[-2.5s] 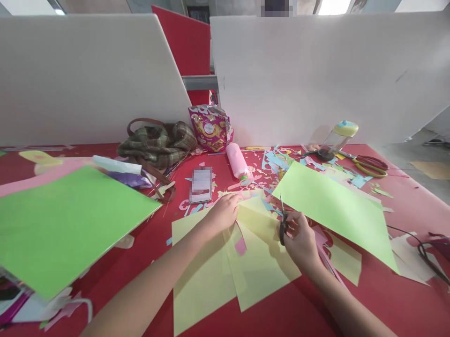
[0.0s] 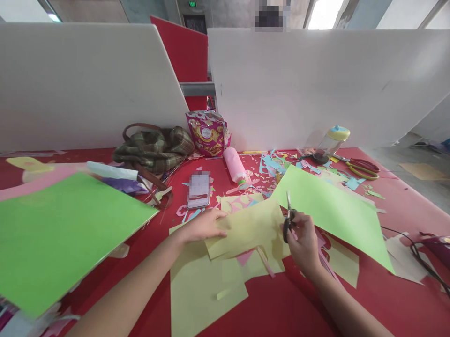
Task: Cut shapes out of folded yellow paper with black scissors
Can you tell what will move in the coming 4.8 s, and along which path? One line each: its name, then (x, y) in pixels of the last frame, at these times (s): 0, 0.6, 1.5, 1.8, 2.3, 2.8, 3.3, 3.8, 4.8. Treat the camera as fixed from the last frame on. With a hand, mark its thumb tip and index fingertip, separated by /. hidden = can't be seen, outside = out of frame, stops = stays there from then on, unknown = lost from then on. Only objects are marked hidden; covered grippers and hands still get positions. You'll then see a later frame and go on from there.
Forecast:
black scissors: (288, 220) (266, 232) (260, 234) (263, 236) (259, 234) (262, 235) (260, 237) (261, 238) (260, 244)
folded yellow paper with cutout: (245, 230) (241, 214) (236, 224) (233, 225) (230, 217) (226, 216) (232, 220) (231, 218) (231, 179)
left hand: (229, 235)/(231, 229) (238, 228)/(230, 217) (237, 227)/(225, 215) (236, 229)/(222, 214) (229, 221)/(218, 208) (225, 219)/(215, 205) (230, 224)/(204, 203) (234, 229)/(235, 219) (234, 198)/(233, 183)
right hand: (284, 227)/(293, 225) (263, 236)/(273, 236) (256, 242)/(265, 237) (256, 245)/(267, 238) (257, 237)/(264, 239) (255, 246)/(265, 238) (252, 247)/(264, 239) (253, 247)/(265, 240) (264, 257)/(261, 247)

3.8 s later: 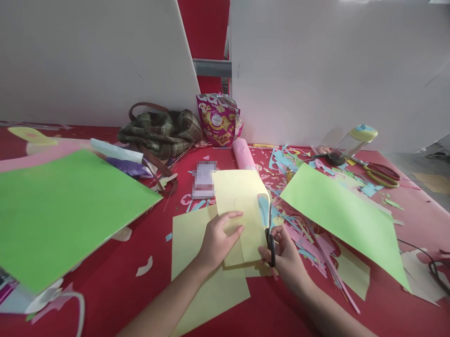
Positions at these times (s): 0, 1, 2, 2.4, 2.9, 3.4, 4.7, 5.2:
black scissors: (270, 238) (271, 247) stops
folded yellow paper with cutout: (239, 213) (244, 172) (245, 173) (244, 173) (245, 174) (245, 173) (245, 179) (244, 180)
left hand: (242, 226)/(243, 216) (246, 194)/(246, 177) (246, 195)/(247, 180) stops
right hand: (260, 247)/(274, 240) (276, 262)/(270, 249) (276, 258)/(273, 251) (275, 256)/(273, 251) (280, 258)/(274, 253) (275, 255)/(273, 253) stops

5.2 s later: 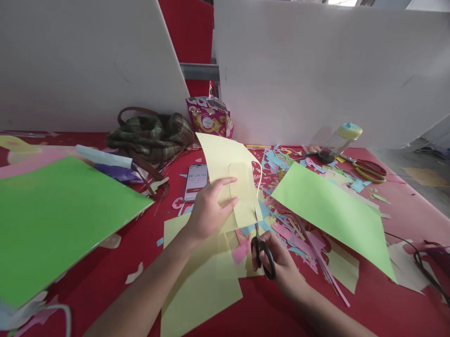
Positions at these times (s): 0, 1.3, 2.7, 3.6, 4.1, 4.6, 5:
folded yellow paper with cutout: (232, 181) (235, 184) (237, 187) (239, 191) stops
left hand: (236, 197)/(236, 182) (237, 200)/(239, 184) (238, 201)/(241, 186) (240, 204)/(243, 187) stops
right hand: (260, 253)/(263, 250) (271, 255)/(265, 249) (264, 249)/(266, 248) (265, 247)/(265, 247) stops

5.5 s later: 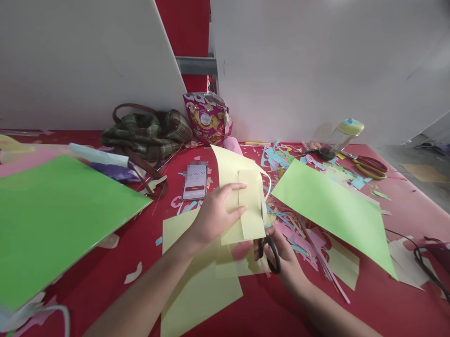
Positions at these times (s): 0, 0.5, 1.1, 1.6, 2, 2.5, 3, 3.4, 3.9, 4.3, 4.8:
black scissors: (266, 241) (268, 241) (270, 240) (270, 240) (269, 239) (269, 239) (267, 243) (254, 252) (257, 255) (263, 251) (253, 247)
folded yellow paper with cutout: (240, 194) (242, 197) (244, 200) (244, 200) (244, 200) (244, 201) (241, 201) (230, 212) (225, 222) stops
left hand: (243, 206)/(246, 188) (244, 207)/(246, 189) (247, 210)/(249, 191) (247, 210)/(250, 192) (248, 210)/(250, 192) (248, 211)/(250, 192) (243, 214)/(244, 193) (230, 225)/(231, 206) (224, 234)/(225, 214) stops
right hand: (265, 243)/(266, 243) (267, 243)/(268, 244) (269, 243)/(268, 242) (270, 244)/(268, 243) (268, 242)/(267, 244) (267, 241)/(267, 243) (264, 241)/(260, 245) (258, 247)/(253, 258) (261, 243)/(260, 258) (267, 236)/(263, 253) (261, 245)/(255, 257)

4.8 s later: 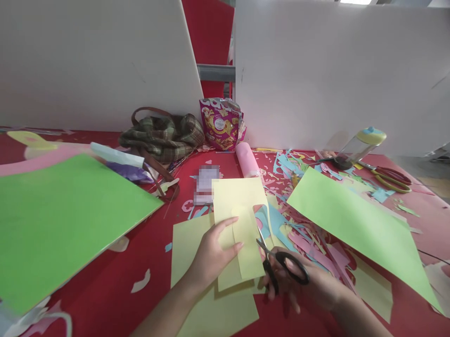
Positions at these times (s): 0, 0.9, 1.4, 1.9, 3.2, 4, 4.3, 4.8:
left hand: (238, 241)/(237, 220) (240, 242)/(237, 219) (242, 245)/(239, 220) (241, 243)/(239, 220) (242, 245)/(240, 221) (243, 246)/(241, 221) stops
right hand: (283, 259)/(275, 273) (284, 272)/(274, 277) (281, 270)/(271, 271) (278, 271)/(269, 272) (272, 267)/(272, 273) stops

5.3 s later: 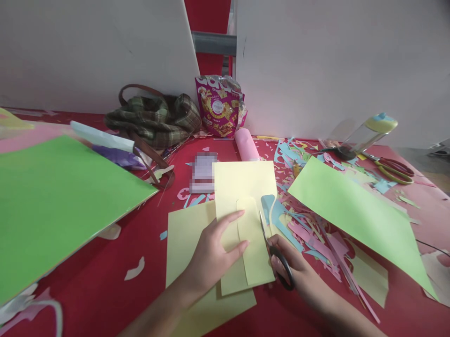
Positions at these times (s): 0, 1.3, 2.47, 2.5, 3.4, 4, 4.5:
right hand: (269, 252)/(273, 260) (278, 254)/(272, 260) (278, 253)/(271, 257) (278, 253)/(271, 256) (274, 251)/(275, 260) (271, 253)/(273, 260) (270, 251)/(274, 260)

